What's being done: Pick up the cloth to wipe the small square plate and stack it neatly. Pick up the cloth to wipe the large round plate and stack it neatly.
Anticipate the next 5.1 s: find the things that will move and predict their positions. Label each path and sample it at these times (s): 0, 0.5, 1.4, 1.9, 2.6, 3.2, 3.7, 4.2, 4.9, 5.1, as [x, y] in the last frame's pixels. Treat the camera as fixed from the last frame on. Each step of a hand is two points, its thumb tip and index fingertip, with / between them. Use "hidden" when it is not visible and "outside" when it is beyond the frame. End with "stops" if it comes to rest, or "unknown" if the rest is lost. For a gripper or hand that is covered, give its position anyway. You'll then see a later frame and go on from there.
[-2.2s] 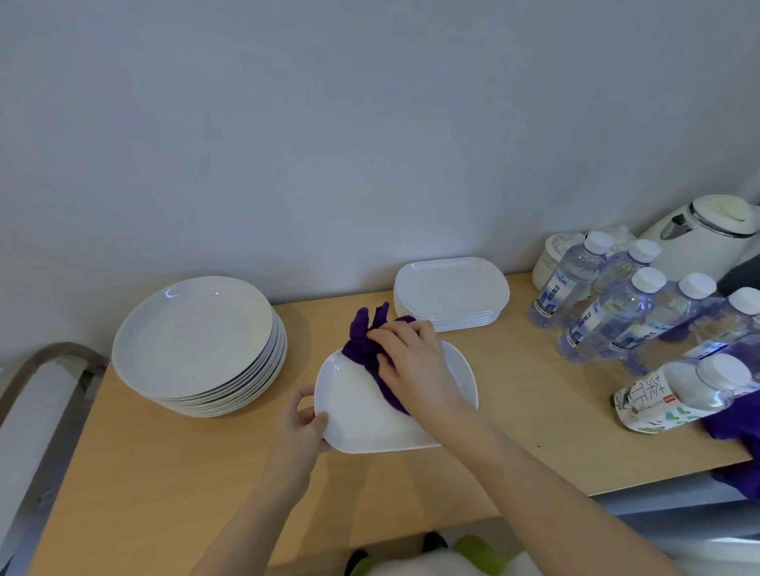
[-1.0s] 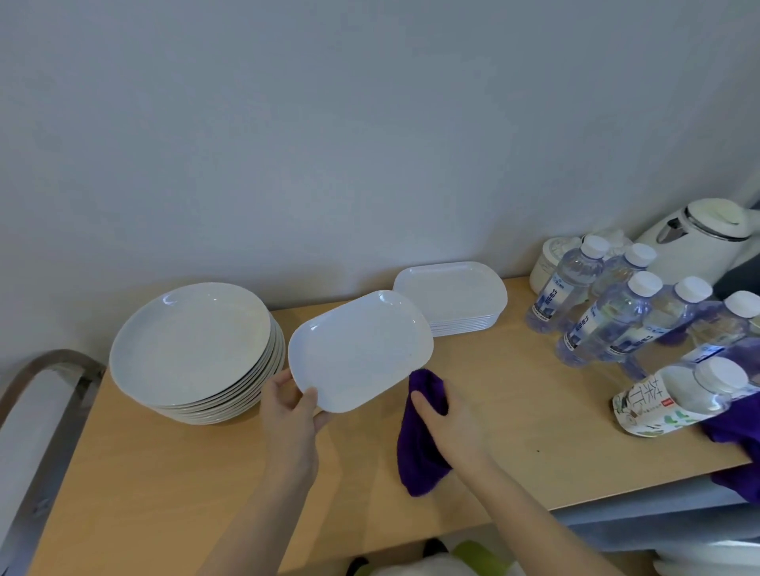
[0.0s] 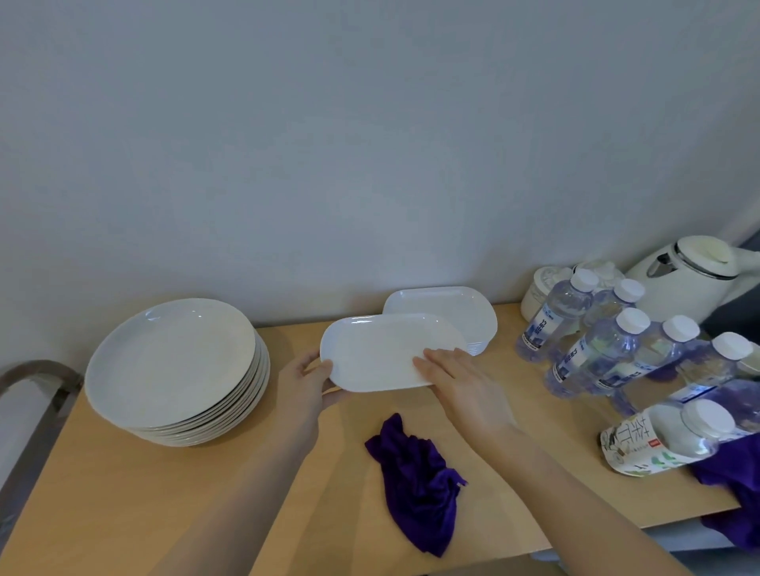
small white rectangular plate: [393, 352] [426, 325] [440, 315] stops
stack of round white plates: [178, 373] [178, 373] [178, 373] [178, 373] [178, 373] [178, 373] [190, 371] [182, 372] [196, 390] [203, 402]
large round white plate: [170, 362] [170, 362] [170, 362] [170, 362] [170, 362] [170, 362] [181, 359] [174, 360] [190, 379] [196, 392]
left hand: [328, 363]/[327, 345] [419, 361]/[409, 338] [427, 367]/[432, 353] [424, 365]/[428, 340] [331, 421]/[340, 399] [162, 408]/[155, 387] [134, 385]/[88, 355] [125, 392]/[122, 372] [147, 414]/[130, 397] [154, 427]/[137, 407]
right hand: [439, 394]/[423, 365] [466, 376]/[457, 347] [456, 343]/[456, 321] [455, 343]/[457, 316] [387, 392]/[377, 368] [257, 382]/[272, 363] [224, 377]/[255, 348] [212, 386]/[230, 343] [240, 402]/[249, 354] [241, 411]/[255, 364]

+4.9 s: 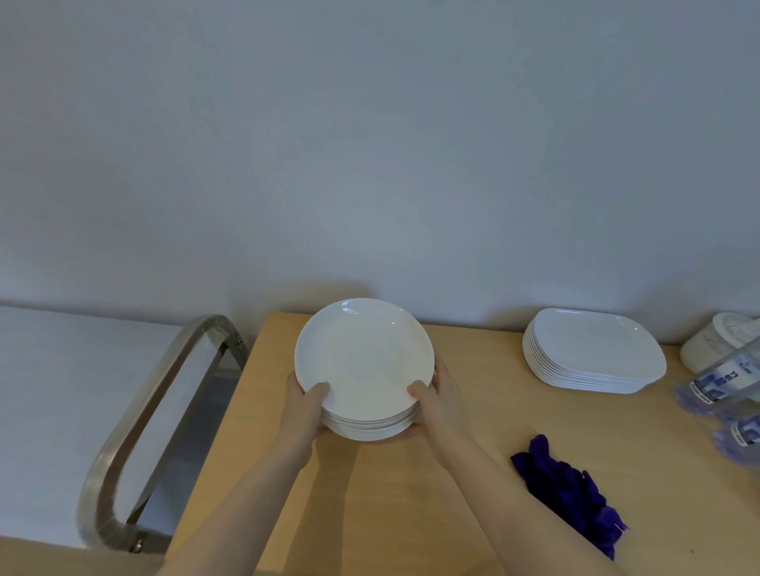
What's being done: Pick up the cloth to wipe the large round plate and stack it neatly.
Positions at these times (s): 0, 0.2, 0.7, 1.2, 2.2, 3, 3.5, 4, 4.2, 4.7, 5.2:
purple cloth: [571, 496] [571, 496] [571, 496] [571, 496] [571, 496] [596, 562] [713, 485] [600, 479] [578, 458] [529, 460] [583, 445]
stack of round white plates: [365, 369] [374, 382] [380, 391] stops
large round white plate: [365, 359] [373, 372] [379, 383] [376, 382] [420, 370] [550, 439] [566, 483] [558, 483] [566, 484] [563, 482] [559, 483]
left hand: [329, 383]/[313, 364] [338, 396]/[321, 374] [334, 400]/[322, 380] [313, 384]/[313, 344] [357, 373]/[356, 330] [486, 451]/[470, 407] [517, 505]/[501, 466] [502, 493]/[506, 471] [496, 482]/[499, 448] [492, 468]/[491, 428] [487, 475]/[481, 427]
right hand: [413, 390]/[419, 346] [420, 399]/[426, 358] [429, 399]/[434, 368] [432, 393]/[439, 350] [494, 392]/[491, 353] [572, 493]/[577, 477] [693, 463]/[704, 422] [593, 461]/[596, 420] [574, 476]/[568, 428] [503, 486]/[490, 442] [585, 462]/[587, 421]

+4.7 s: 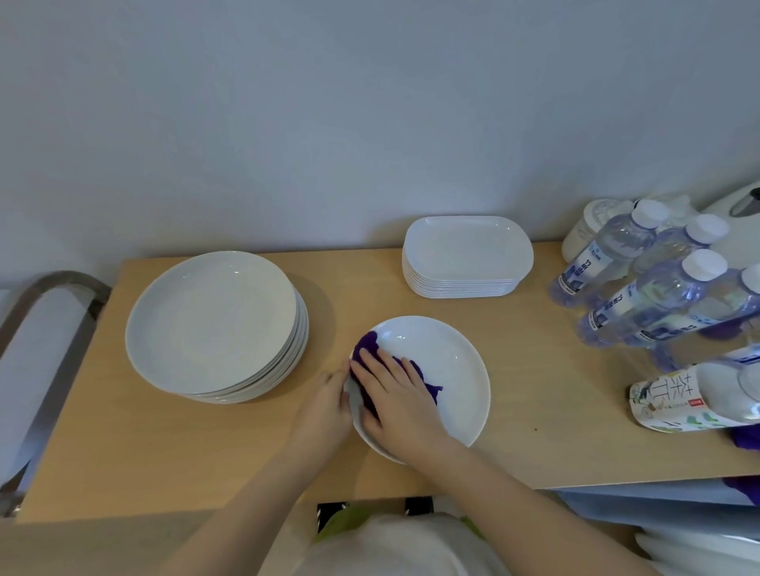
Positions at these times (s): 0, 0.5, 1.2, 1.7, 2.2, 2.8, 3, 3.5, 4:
purple cloth: [386, 374] [439, 352] [384, 409] [446, 358] [379, 374] [434, 390] [447, 374] [458, 371] [480, 380]
large round white plate: [419, 390] [418, 390] [419, 391] [418, 394] [419, 394] [421, 397] [422, 397] [420, 401] [397, 367]
left hand: [350, 387]/[354, 349] [348, 394]/[346, 350] [350, 388]/[347, 352] [344, 392]/[357, 351] [356, 390]/[376, 353] [378, 384]/[385, 369] [364, 386]/[368, 368] [364, 417]/[367, 394] [336, 374]/[347, 355]
right hand: [360, 402]/[352, 362] [443, 368]/[448, 329] [390, 433]/[366, 398] [450, 374]/[446, 333] [372, 392]/[363, 346] [447, 407]/[426, 369] [452, 387]/[441, 347] [459, 400]/[451, 354] [483, 357]/[493, 334]

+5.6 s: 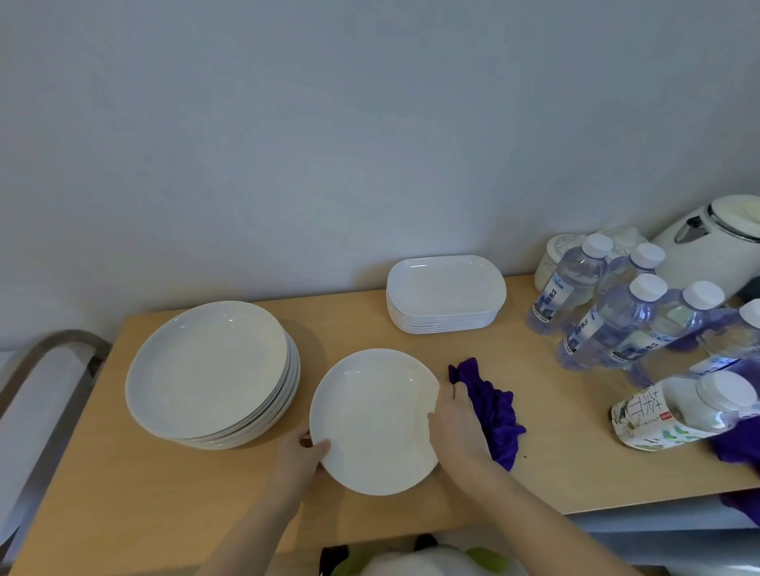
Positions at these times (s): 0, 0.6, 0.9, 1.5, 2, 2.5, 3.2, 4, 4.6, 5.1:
purple cloth: [490, 412] [490, 412] [490, 412] [490, 412] [490, 412] [490, 412] [472, 414] [395, 389] [344, 423] [389, 424]
large round white plate: [379, 420] [359, 426] [359, 426] [359, 426] [359, 426] [359, 426] [359, 426] [359, 426] hidden hidden
large round white plate: [207, 369] [207, 369] [207, 369] [208, 370] [209, 358] [319, 348] [376, 411] [377, 416] stops
left hand: [329, 441]/[326, 421] [190, 402]/[203, 375] [151, 392]/[116, 381] [142, 393]/[137, 373] [133, 378]/[123, 352] [269, 387]/[261, 345] [333, 452]/[325, 408] [335, 453]/[325, 409] [305, 413]/[339, 414] [328, 438]/[350, 422]
right hand: [438, 409]/[437, 388] [307, 378]/[310, 366] [254, 380]/[287, 358] [269, 383]/[291, 349] [281, 377]/[299, 349] [395, 363]/[399, 331] [459, 425]/[474, 379] [391, 400]/[396, 361] [336, 444]/[323, 410] [382, 447]/[368, 411]

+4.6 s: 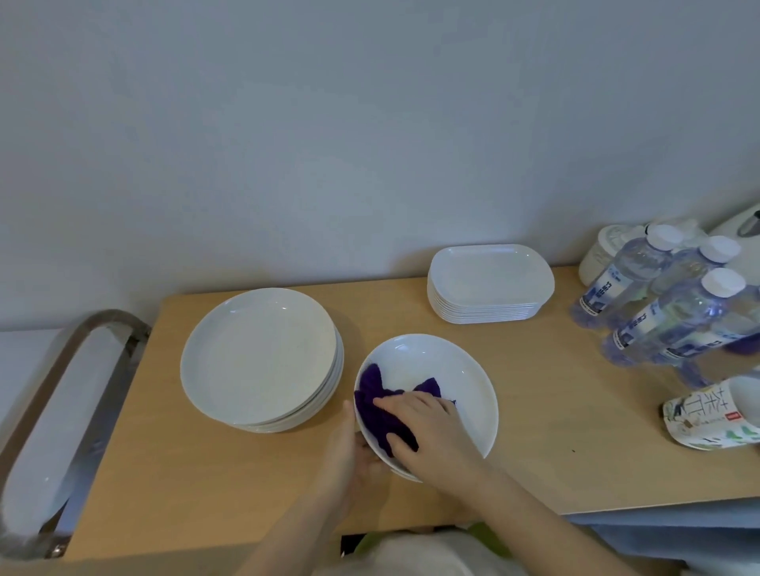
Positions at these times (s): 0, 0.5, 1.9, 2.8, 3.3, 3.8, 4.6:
purple cloth: [392, 411] [435, 413] [456, 379] [459, 391] [411, 396] [444, 428] [454, 386]
left hand: [358, 400]/[389, 402] [379, 425]/[401, 410] [367, 415]/[378, 406] [363, 423]/[367, 433] [369, 418]/[372, 411] [369, 422]/[372, 430] [411, 453]/[397, 378]
right hand: [389, 432]/[373, 398] [431, 436]/[416, 399] [452, 430]/[439, 386] [441, 401]/[430, 363] [383, 414]/[371, 386] [422, 450]/[412, 433] [440, 413]/[445, 374]

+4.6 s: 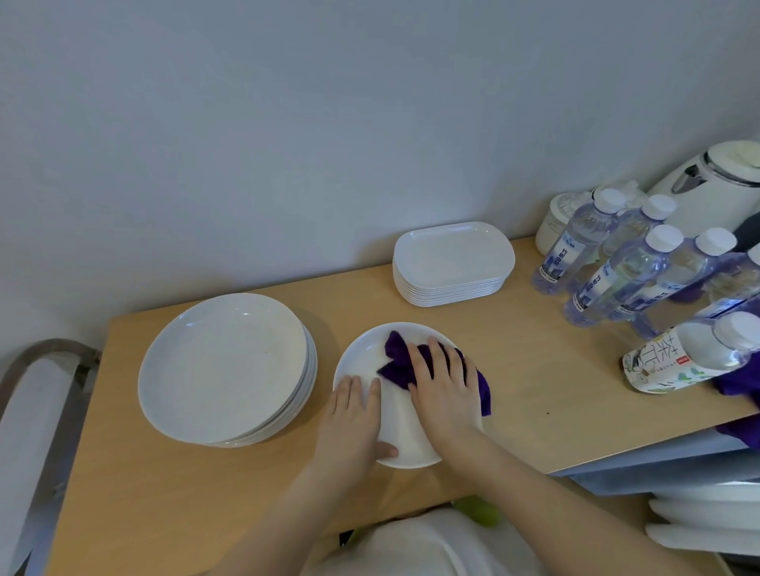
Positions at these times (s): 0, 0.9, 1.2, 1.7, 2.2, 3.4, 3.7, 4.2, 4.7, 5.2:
purple cloth: [430, 369] [400, 388] [409, 401] [426, 355] [392, 356] [504, 381] [516, 386] stops
large round white plate: [222, 368] [222, 368] [222, 368] [222, 368] [222, 368] [222, 368] [222, 368] [221, 368] [222, 369] [238, 347]
left hand: [395, 441]/[373, 369] [358, 404]/[356, 368] [362, 414]/[360, 368] [362, 425]/[361, 373] [357, 412]/[358, 364] [255, 390]/[267, 358] [187, 412]/[187, 375] [156, 396]/[136, 377] [152, 399]/[148, 379] [163, 377]/[152, 352]
right hand: [419, 397]/[420, 358] [370, 426]/[355, 399] [406, 445]/[379, 412] [423, 363]/[419, 329] [374, 379]/[360, 347] [509, 378]/[510, 347] [413, 327]/[412, 308] [291, 349]/[297, 311] [299, 354]/[299, 324] [323, 325]/[316, 301]

